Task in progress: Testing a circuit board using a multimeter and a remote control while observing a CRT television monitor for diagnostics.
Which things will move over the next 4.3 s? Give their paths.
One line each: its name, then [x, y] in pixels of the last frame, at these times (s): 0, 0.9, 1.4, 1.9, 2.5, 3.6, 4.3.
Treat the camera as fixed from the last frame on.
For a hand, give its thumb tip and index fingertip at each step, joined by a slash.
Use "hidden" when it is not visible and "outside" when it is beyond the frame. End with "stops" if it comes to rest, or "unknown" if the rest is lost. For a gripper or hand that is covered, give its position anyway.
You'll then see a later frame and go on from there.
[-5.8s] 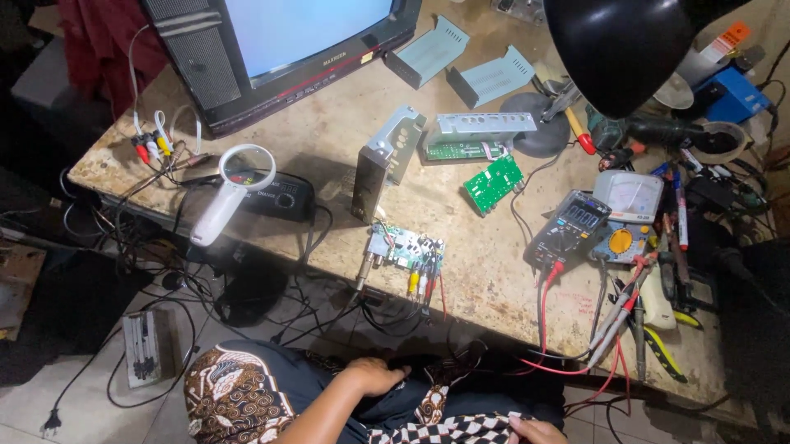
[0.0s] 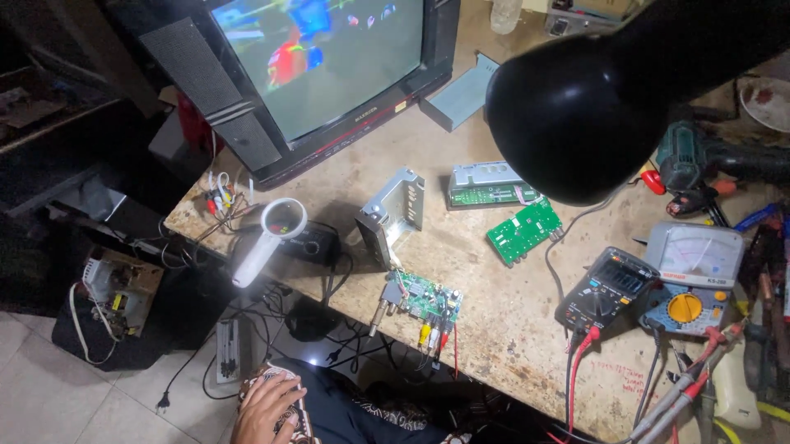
grey multimeter probe with red tip and lead: [673, 412] [673, 412] [673, 412] [673, 412] [673, 412] [664, 403] outside
grey multimeter probe with black tip and lead: [668, 397] [668, 397] [668, 397] [668, 397] [668, 397] [651, 389] outside
left hand: [291, 417]/[305, 391] [292, 413]/[304, 388] [341, 413]/[330, 394] [373, 419]/[362, 406] [375, 415]/[360, 409] [375, 418]/[361, 409] outside

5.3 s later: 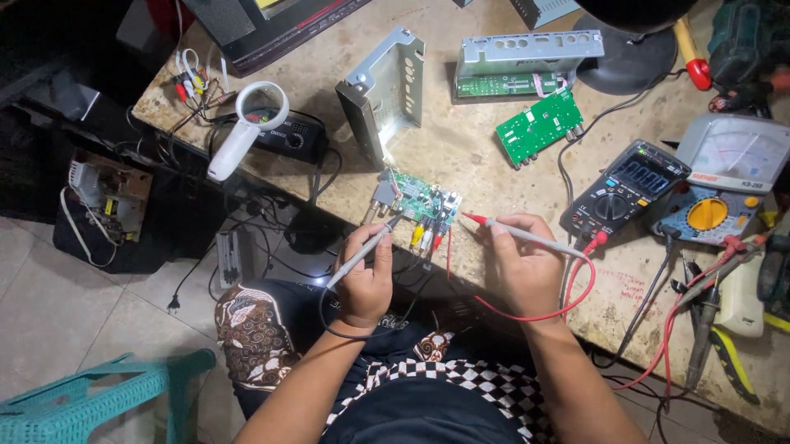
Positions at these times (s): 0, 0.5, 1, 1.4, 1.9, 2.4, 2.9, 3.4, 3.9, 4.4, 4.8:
grey multimeter probe with red tip and lead: [525, 236] [519, 237] [516, 237] [516, 238] [514, 239] [507, 239] [508, 240] [506, 238] stops
right hand: [499, 227]/[503, 221] [487, 230]/[490, 222] [486, 231]/[489, 223] [486, 232]/[490, 223] [482, 233]/[484, 226] [475, 236]/[477, 227] [472, 241]/[472, 232] [472, 241]/[472, 233] [478, 237]/[478, 227] stops

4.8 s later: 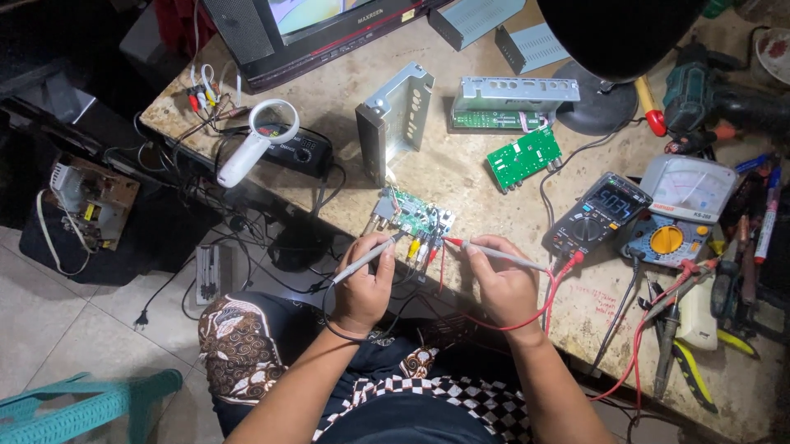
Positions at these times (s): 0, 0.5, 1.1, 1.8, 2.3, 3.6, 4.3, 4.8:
grey multimeter probe with red tip and lead: [494, 253] [497, 254] [495, 253] [495, 259] [459, 241] [452, 235] stops
right hand: [470, 251]/[471, 242] [469, 251]/[469, 243] [469, 248]/[470, 242] [485, 244]/[489, 232] [434, 233]/[437, 229] stops

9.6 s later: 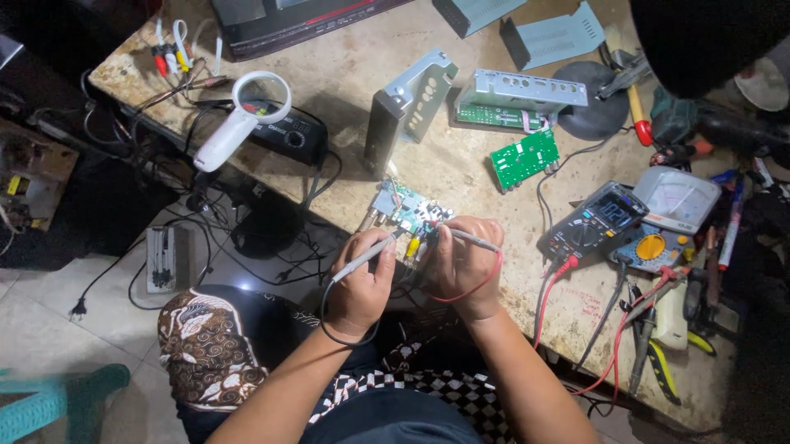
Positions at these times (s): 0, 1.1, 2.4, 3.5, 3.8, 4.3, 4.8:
grey multimeter probe with red tip and lead: [468, 237] [467, 237] [473, 238] [463, 237] [463, 238] [462, 237] [512, 262]
right hand: [438, 228]/[441, 226] [438, 229]/[442, 225] [444, 229]/[447, 225] [440, 229]/[445, 227] [442, 228]/[446, 227] [441, 229]/[445, 226] [490, 252]/[493, 244]

